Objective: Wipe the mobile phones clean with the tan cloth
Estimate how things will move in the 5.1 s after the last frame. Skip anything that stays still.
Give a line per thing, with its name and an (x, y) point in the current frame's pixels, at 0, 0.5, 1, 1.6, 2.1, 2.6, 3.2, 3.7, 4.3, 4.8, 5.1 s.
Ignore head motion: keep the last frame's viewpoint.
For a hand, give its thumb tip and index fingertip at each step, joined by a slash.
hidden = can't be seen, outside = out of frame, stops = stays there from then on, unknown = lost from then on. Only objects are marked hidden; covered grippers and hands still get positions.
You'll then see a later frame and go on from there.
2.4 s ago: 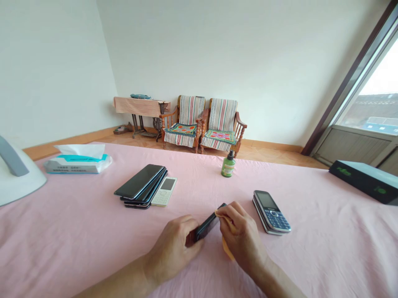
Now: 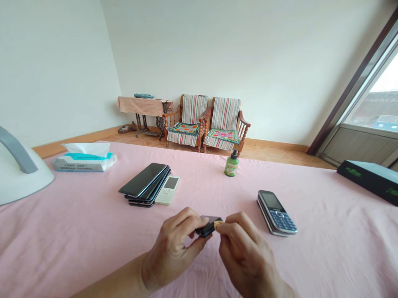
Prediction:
black keypad phone: (209, 226) (214, 228) (213, 233) (211, 234) (210, 237) (210, 238) stops
tan cloth: (218, 224) (232, 250) (226, 243) (220, 241) (210, 236) (226, 254) (210, 236) (207, 219) (206, 242) (210, 216) (210, 216)
left hand: (206, 232)/(211, 226) (202, 235)/(216, 229) (208, 238)/(211, 219) (208, 265)/(214, 213) (212, 270)/(214, 236) (208, 268)/(212, 204) (208, 282)/(213, 215) (208, 279)/(213, 216) stops
right hand: (226, 237)/(215, 234) (228, 226)/(223, 230) (226, 236)/(215, 233) (226, 240)/(216, 242) (221, 242)/(209, 245) (222, 240)/(209, 246) (222, 239)/(210, 241) (215, 225)/(205, 230) (217, 242)/(202, 245) (217, 220)/(208, 224) (218, 220)/(207, 222)

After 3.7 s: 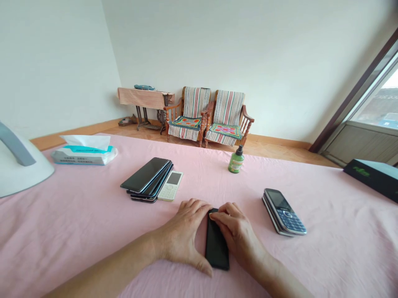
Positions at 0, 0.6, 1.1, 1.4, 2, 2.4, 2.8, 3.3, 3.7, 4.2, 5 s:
tan cloth: (212, 217) (211, 241) (215, 214) (215, 214) (216, 215) (232, 218) (232, 222) (223, 217) (221, 218) (225, 218) (222, 218)
right hand: (220, 224)/(210, 229) (222, 241)/(207, 244) (222, 219)/(212, 222) (223, 219)/(211, 220) (224, 220)/(213, 221) (237, 220)/(228, 222) (231, 220)/(221, 220) stops

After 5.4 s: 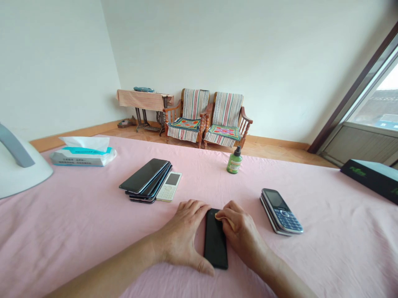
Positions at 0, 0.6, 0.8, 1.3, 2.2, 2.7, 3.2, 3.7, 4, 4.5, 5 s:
tan cloth: (218, 218) (218, 217) (219, 217) (218, 216) (220, 217) (218, 216) (219, 218) (224, 221) (229, 222) (228, 222) (219, 218)

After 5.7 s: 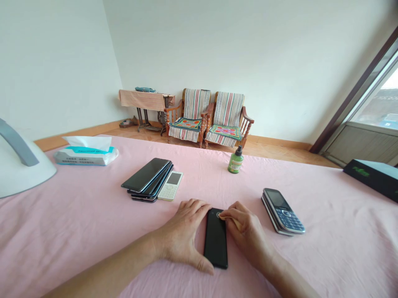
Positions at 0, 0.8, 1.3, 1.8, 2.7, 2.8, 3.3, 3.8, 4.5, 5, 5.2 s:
tan cloth: (229, 219) (223, 214) (218, 213) (217, 214) (219, 215) (218, 212) (217, 217) (216, 212) (216, 228) (217, 241) (216, 245)
right hand: (230, 218)/(219, 220) (228, 213)/(219, 219) (224, 214)/(214, 218) (224, 215)/(214, 218) (226, 217)/(216, 220) (226, 217)/(215, 220) (225, 219)/(213, 220) (222, 215)/(209, 213) (221, 218)/(205, 213) (223, 245)/(205, 253) (226, 249)/(208, 255)

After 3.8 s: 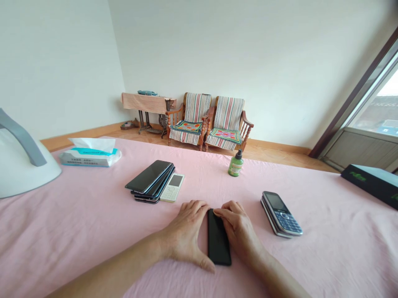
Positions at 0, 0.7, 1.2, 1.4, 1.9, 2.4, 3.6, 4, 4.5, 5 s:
tan cloth: (217, 214) (218, 228) (218, 241) (217, 244) (222, 217) (222, 216) (249, 255) (220, 230) (232, 260) (214, 252)
right hand: (223, 216)/(210, 215) (222, 219)/(207, 214) (224, 245)/(207, 252) (227, 249)/(209, 254) (229, 220)/(219, 222) (230, 218)/(221, 220) (250, 261)/(239, 265) (229, 235)/(217, 238) (237, 266)/(221, 276) (233, 253)/(216, 260)

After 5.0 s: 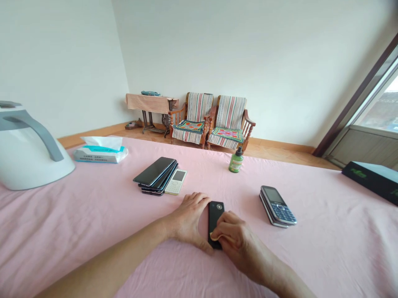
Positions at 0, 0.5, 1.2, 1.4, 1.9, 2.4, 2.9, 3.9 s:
black keypad phone: (216, 224) (218, 225) (217, 226) (218, 225) (218, 222) (214, 216) (211, 208) (216, 208)
tan cloth: (214, 237) (221, 222) (222, 225) (229, 222) (240, 230) (238, 228) (241, 232) (238, 229)
left hand: (214, 259)/(217, 206) (215, 260)/(218, 205) (213, 259)/(217, 204) (215, 258)/(218, 203) (217, 253)/(224, 210) (219, 241)/(225, 211) (210, 206)/(211, 205) (214, 204)/(210, 208)
right hand: (231, 238)/(216, 243) (231, 229)/(219, 230) (228, 230)/(216, 230) (229, 226)/(219, 226) (227, 209)/(227, 216) (232, 206)/(229, 210) (227, 207)/(227, 215) (228, 210)/(227, 216)

